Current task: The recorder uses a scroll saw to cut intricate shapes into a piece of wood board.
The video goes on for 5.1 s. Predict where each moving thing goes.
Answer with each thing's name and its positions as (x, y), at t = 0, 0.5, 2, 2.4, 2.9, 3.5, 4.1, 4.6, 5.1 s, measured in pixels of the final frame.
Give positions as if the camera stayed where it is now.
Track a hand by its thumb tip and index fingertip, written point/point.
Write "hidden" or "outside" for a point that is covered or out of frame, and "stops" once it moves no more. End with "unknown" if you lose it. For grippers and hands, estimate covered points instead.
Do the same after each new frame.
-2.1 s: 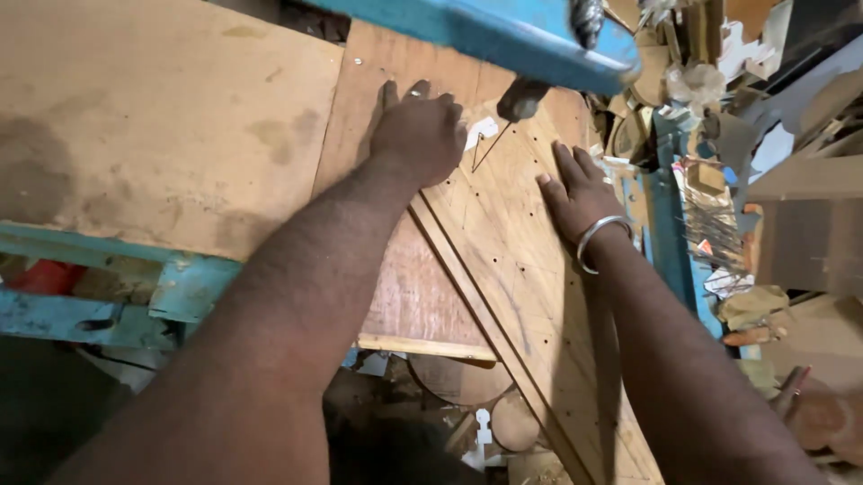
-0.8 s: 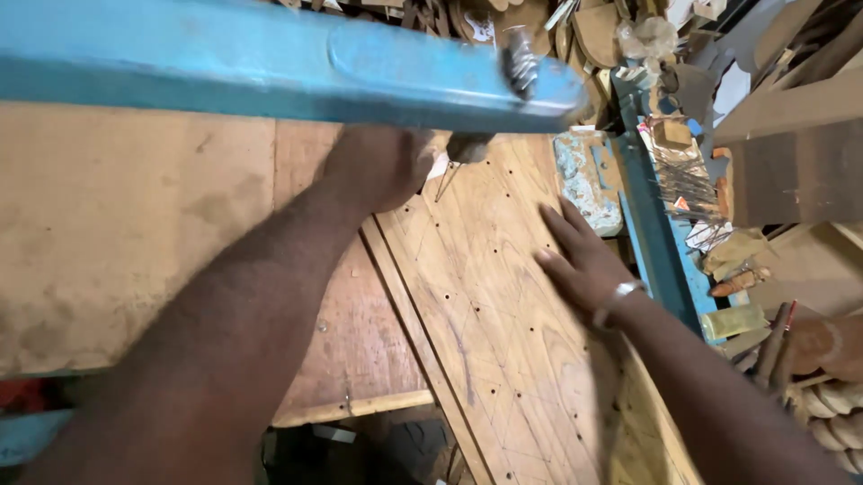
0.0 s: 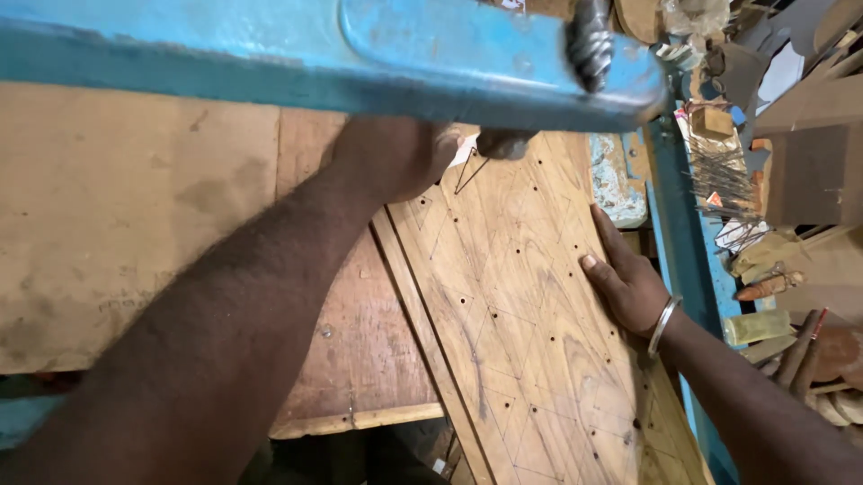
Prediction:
wooden board with drilled holes: (534, 339) (535, 340) (562, 313) (562, 311) (562, 312) (556, 313) (565, 306) (573, 290) (570, 290)
left hand: (453, 141)/(446, 110) (452, 145)/(427, 133) (429, 135)/(421, 144) (426, 132)/(418, 145) (425, 131)/(419, 148) (432, 126)/(418, 131) (445, 136)/(423, 135) (437, 131)/(416, 135) (433, 128)/(412, 130)
right hand: (585, 260)/(599, 208) (585, 256)/(597, 207) (591, 217)/(592, 172) (587, 214)/(589, 169) (590, 215)/(593, 170) (586, 214)/(589, 172) (591, 210)/(592, 166) (590, 192)/(588, 150) (586, 188)/(583, 149)

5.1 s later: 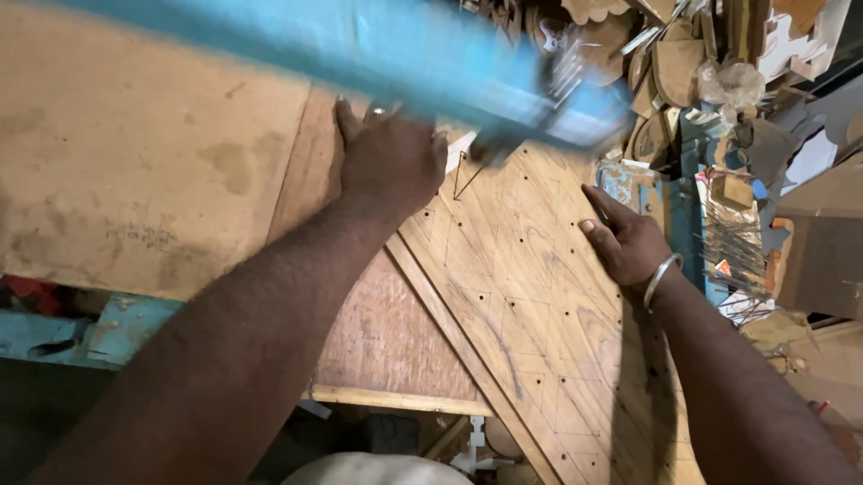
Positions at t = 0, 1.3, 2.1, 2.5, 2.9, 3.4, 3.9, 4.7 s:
wooden board with drilled holes: (550, 318) (536, 330) (527, 338) (527, 335) (538, 332) (552, 337) (554, 324) (546, 320)
left hand: (444, 138)/(426, 137) (437, 132)/(424, 126) (444, 134)/(405, 152) (442, 133)/(409, 138) (449, 141)/(417, 132) (434, 135)/(425, 135) (440, 131)/(409, 144) (431, 124)/(413, 117)
right hand: (584, 224)/(589, 187) (580, 238)/(590, 202) (578, 247)/(589, 212) (576, 245)/(588, 210) (587, 246)/(598, 212) (701, 424)/(701, 423) (704, 390)/(698, 392) (700, 381)/(698, 383)

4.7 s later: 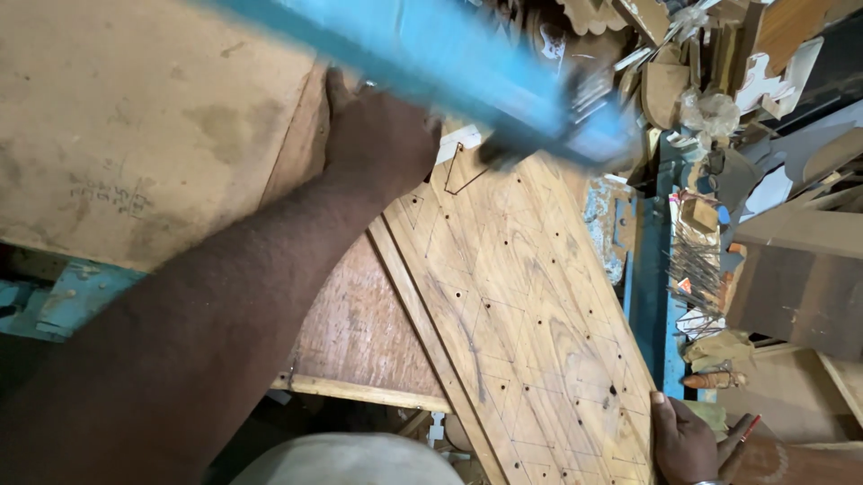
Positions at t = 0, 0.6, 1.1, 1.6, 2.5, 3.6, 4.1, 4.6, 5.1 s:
left hand: (439, 119)/(419, 109) (436, 122)/(404, 123) (433, 114)/(410, 97) (431, 120)/(391, 128) (428, 116)/(408, 101) (422, 116)/(386, 117) (421, 117)/(397, 101) (417, 115)/(401, 89) (418, 118)/(402, 92)

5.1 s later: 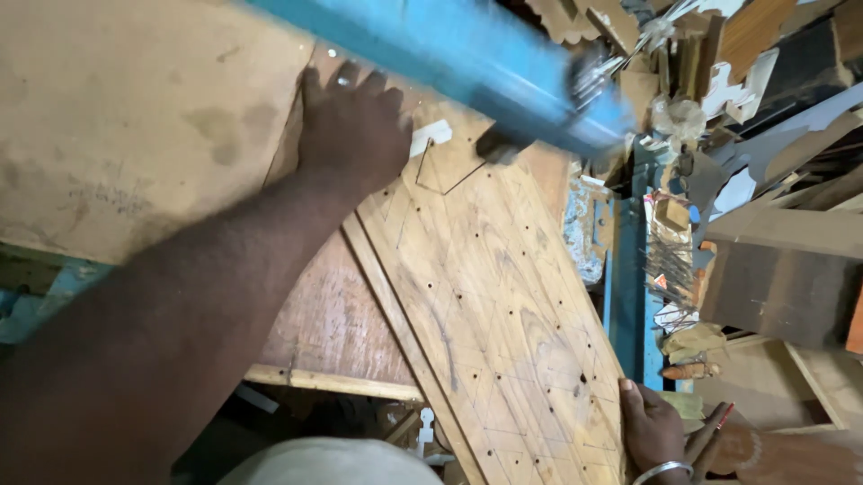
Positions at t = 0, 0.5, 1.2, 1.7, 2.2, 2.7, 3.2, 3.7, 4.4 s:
wooden board with drilled holes: (498, 318) (516, 315) (515, 312) (510, 313) (508, 313) (506, 315) (503, 314) stops
left hand: (408, 121)/(391, 96) (429, 124)/(405, 108) (423, 119)/(394, 126) (418, 116)/(391, 122) (413, 115)/(380, 118) (411, 114)/(373, 92) (411, 118)/(372, 132) (406, 118)/(388, 95) (401, 114)/(387, 89)
right hand: (628, 382)/(627, 386) (641, 373)/(641, 376) (641, 366)/(639, 371) (639, 365)/(637, 371) (637, 369)/(636, 374) (635, 372)/(633, 376) (634, 374)/(632, 377) (632, 377)/(631, 380) (628, 378)/(627, 384)

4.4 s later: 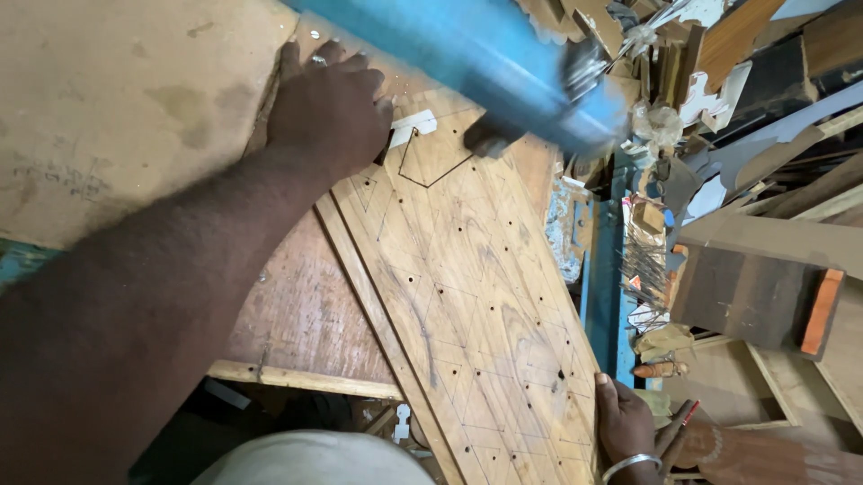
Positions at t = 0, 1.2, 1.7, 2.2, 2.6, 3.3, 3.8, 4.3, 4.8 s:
left hand: (385, 105)/(372, 79) (382, 102)/(366, 80) (381, 99)/(365, 73) (378, 96)/(361, 76) (379, 97)/(348, 95) (386, 101)/(367, 69) (375, 101)/(350, 86) (373, 96)/(340, 112) (367, 100)/(355, 78)
right hand: (603, 377)/(601, 383) (601, 378)/(598, 385) (598, 379)/(596, 386) (597, 377)/(594, 384) (597, 376)/(593, 382) (603, 365)/(601, 371) stops

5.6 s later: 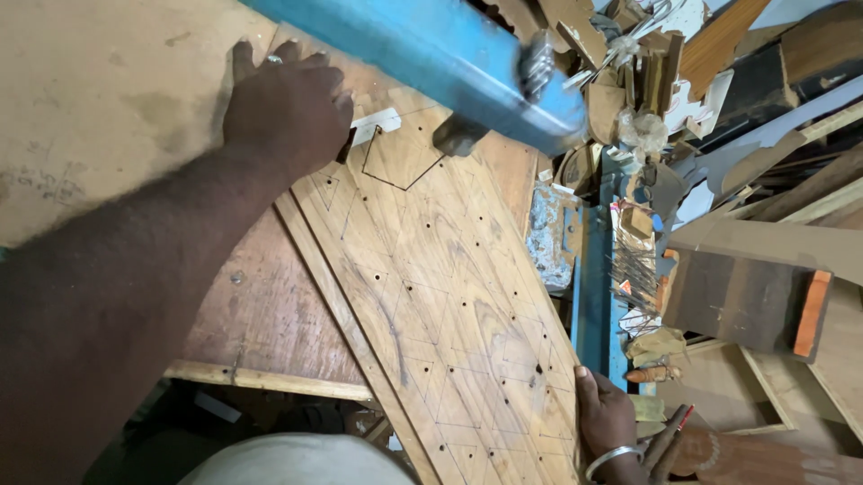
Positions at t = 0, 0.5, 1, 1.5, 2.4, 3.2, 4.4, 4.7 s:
wooden board with drilled holes: (450, 307) (449, 308) (450, 308) (451, 304) (444, 303) (440, 312) (403, 337) (414, 347)
left hand: (342, 100)/(330, 80) (345, 99)/(328, 87) (344, 95)/(315, 111) (343, 98)/(323, 86) (380, 146)/(357, 83) (386, 151)/(372, 87) (390, 150)/(400, 101) (390, 181)/(392, 125)
right hand: (582, 369)/(581, 376) (582, 371)/(580, 377) (582, 371)/(581, 377) (581, 369)/(579, 374) (573, 370)/(569, 381) (567, 397)/(564, 407) (515, 464)/(512, 482) (516, 456)/(516, 464)

